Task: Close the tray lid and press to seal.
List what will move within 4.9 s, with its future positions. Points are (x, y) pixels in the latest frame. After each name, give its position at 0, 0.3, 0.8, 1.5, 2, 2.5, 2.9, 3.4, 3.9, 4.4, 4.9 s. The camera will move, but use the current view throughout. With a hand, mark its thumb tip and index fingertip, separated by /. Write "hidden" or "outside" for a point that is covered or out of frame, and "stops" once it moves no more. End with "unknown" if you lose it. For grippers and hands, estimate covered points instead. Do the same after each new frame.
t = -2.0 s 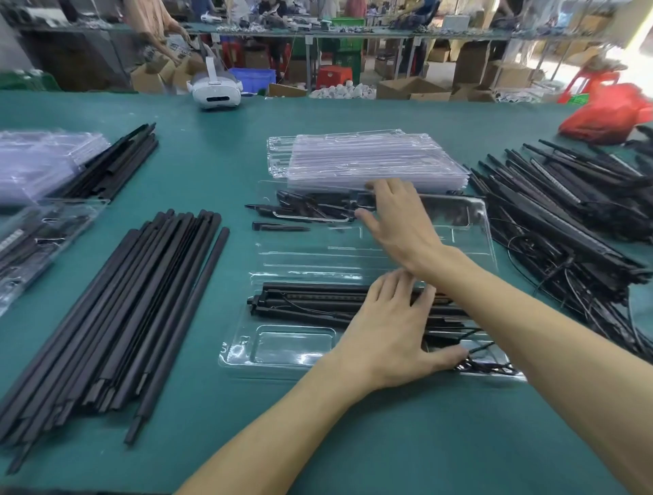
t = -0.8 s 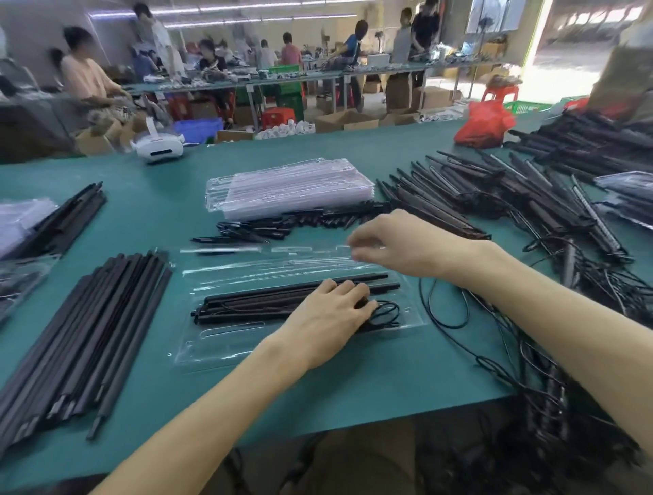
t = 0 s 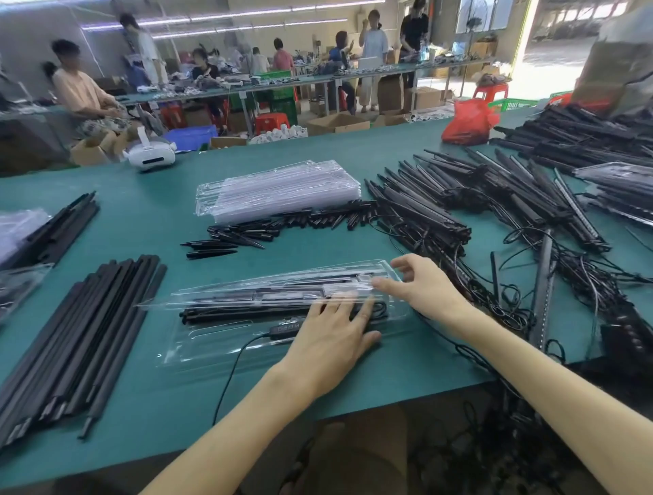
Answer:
clear plastic tray filled with black rods: (284, 311) (282, 308) (274, 293) (264, 287) (258, 295) (252, 293) (259, 297) stops
left hand: (377, 330)/(369, 289) (379, 329)/(367, 295) (348, 309)/(352, 289) (338, 301)/(335, 284) (324, 314)/(330, 294) (331, 313)/(328, 292) (333, 304)/(325, 303) stops
right hand: (369, 281)/(389, 263) (369, 282)/(396, 292) (360, 279)/(374, 299) (358, 286)/(357, 293) stops

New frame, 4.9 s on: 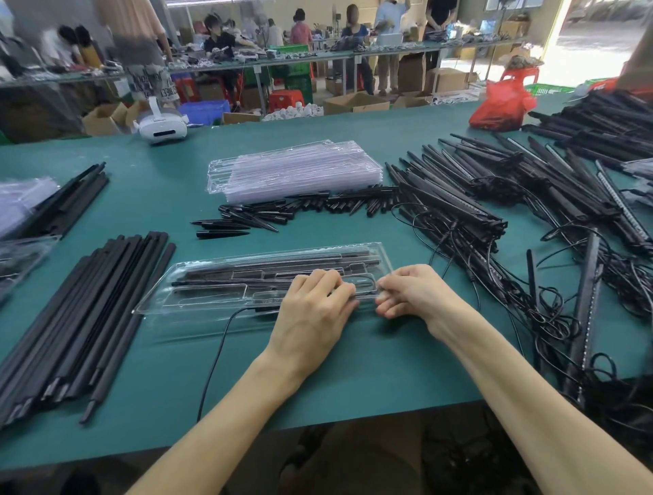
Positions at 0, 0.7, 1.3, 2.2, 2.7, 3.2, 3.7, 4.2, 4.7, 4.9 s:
clear plastic tray filled with black rods: (269, 287) (271, 284) (277, 280) (274, 275) (277, 275) (299, 268) (310, 269) (308, 277) stops
black USB cable: (213, 367) (213, 367) (197, 489) outside outside outside outside outside outside outside
left hand: (352, 296)/(346, 295) (319, 305)/(321, 277) (269, 310)/(275, 292) (264, 298)/(264, 284) (265, 314)/(262, 297) (278, 289)/(287, 281) (284, 282)/(291, 277) (281, 286)/(286, 282) (281, 280)/(281, 277) (283, 279)/(281, 278)
right hand: (380, 284)/(378, 291) (383, 280)/(380, 286) (386, 278)/(381, 287) (390, 252)/(380, 278) (384, 254)/(378, 274) (397, 261)/(400, 269) (415, 246)/(414, 262) (359, 289)/(339, 278) (345, 269)/(337, 278) (339, 266)/(334, 274)

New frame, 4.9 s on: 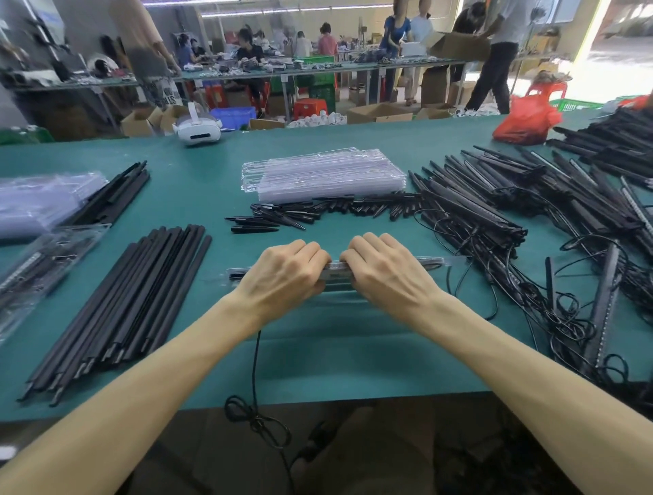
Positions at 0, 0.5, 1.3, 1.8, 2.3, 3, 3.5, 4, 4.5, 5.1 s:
clear plastic tray filled with black rods: (336, 274) (337, 268) (336, 269) (335, 266) (333, 267) (334, 273) (340, 278) (341, 288) stops
black USB cable: (255, 416) (255, 406) (257, 406) (257, 404) (258, 406) (259, 408) (256, 429) (250, 439) stops
left hand: (315, 270)/(313, 268) (322, 266)/(315, 261) (320, 277)/(315, 262) (318, 271)/(310, 259) (319, 273)/(312, 262) (314, 280)/(308, 272) (330, 289)/(322, 280) (335, 305)/(328, 297) (319, 296)/(321, 294) (322, 304)/(331, 299)
right hand: (366, 261)/(361, 268) (356, 270)/(359, 264) (351, 278)/(358, 267) (347, 271)/(352, 263) (342, 273)/(350, 262) (350, 282)/(357, 272) (358, 282)/(362, 282) (350, 306)/(356, 300) (355, 317)/(356, 302) (348, 315)/(355, 307)

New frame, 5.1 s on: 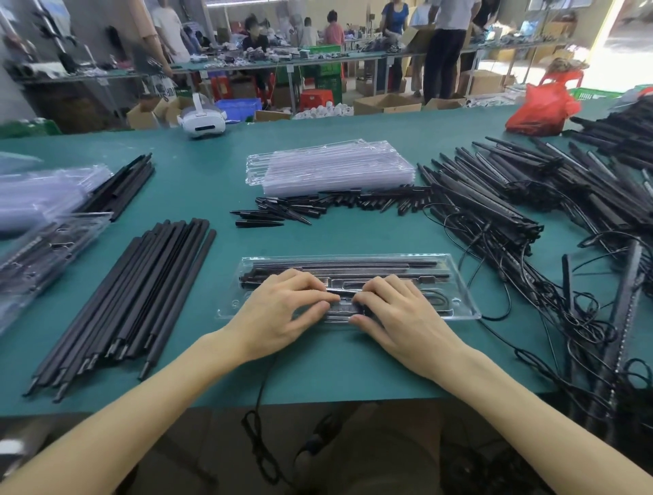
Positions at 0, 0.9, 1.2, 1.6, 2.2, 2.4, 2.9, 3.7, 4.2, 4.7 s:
clear plastic tray filled with black rods: (347, 288) (360, 283) (365, 282) (368, 279) (374, 273) (377, 274) (376, 274) (379, 265) (381, 273) (380, 275)
black USB cable: (257, 441) (258, 412) (253, 408) (225, 402) (203, 298) (202, 320) (214, 306) (216, 256) (222, 294) (228, 312)
left hand: (328, 302)/(337, 297) (259, 334)/(269, 286) (267, 327)/(244, 289) (276, 320)/(266, 349) (240, 274)/(233, 274) (241, 300)/(235, 311) (244, 279)/(238, 289) (235, 212)/(236, 200) (228, 252)/(211, 274) (247, 334)/(229, 345)
right hand: (354, 314)/(362, 304) (374, 303)/(382, 294) (386, 292)/(391, 286) (386, 293)/(392, 287) (391, 284)/(399, 281) (391, 282)/(400, 280) (391, 283)/(400, 280) (390, 280)/(402, 277) (386, 288)/(399, 284) (385, 293)/(399, 286)

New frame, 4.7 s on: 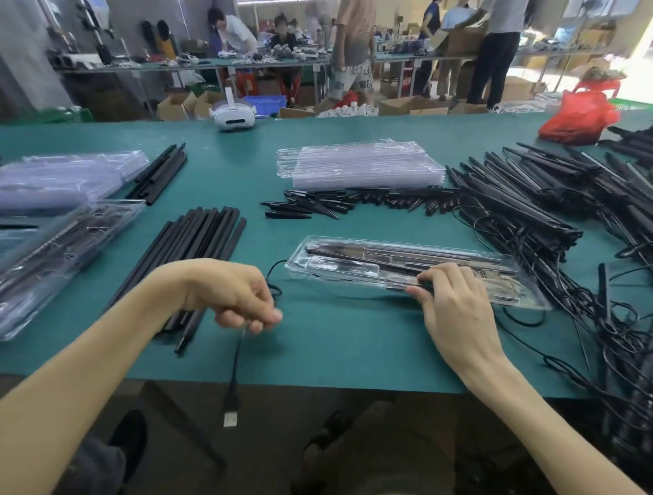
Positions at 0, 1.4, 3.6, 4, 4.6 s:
clear plastic tray filled with black rods: (410, 272) (383, 257) (248, 171) stops
black USB cable: (261, 296) (260, 232) (236, 134) (240, 137) (244, 132)
left hand: (280, 318)/(262, 327) (286, 238)/(289, 244) unknown
right hand: (415, 290)/(428, 284) (418, 286)/(426, 271) (234, 164)/(240, 184) (231, 175)/(223, 189) (284, 160)/(274, 172)

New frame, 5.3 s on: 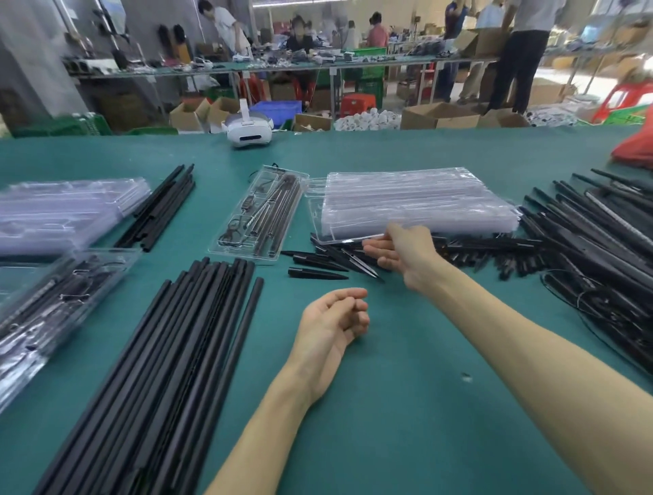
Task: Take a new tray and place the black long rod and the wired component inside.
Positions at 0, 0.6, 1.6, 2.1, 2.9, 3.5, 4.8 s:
clear plastic clamshell tray: (408, 209) (467, 303) (426, 391) stops
long black rod: hidden hidden hidden hidden (313, 319) (419, 359) (446, 423)
left hand: (354, 303)/(366, 297) (330, 283)/(342, 279) (233, 352)/(233, 344) (220, 359)/(225, 352) (326, 315)/(328, 313) (401, 334)/(415, 341) (410, 405)/(405, 398)
right hand: (387, 239)/(374, 242) (451, 385)/(434, 416) (461, 470)/(462, 456) (468, 478)/(469, 458) (467, 470)/(469, 449) outside/(510, 407) (613, 436)/(599, 402)

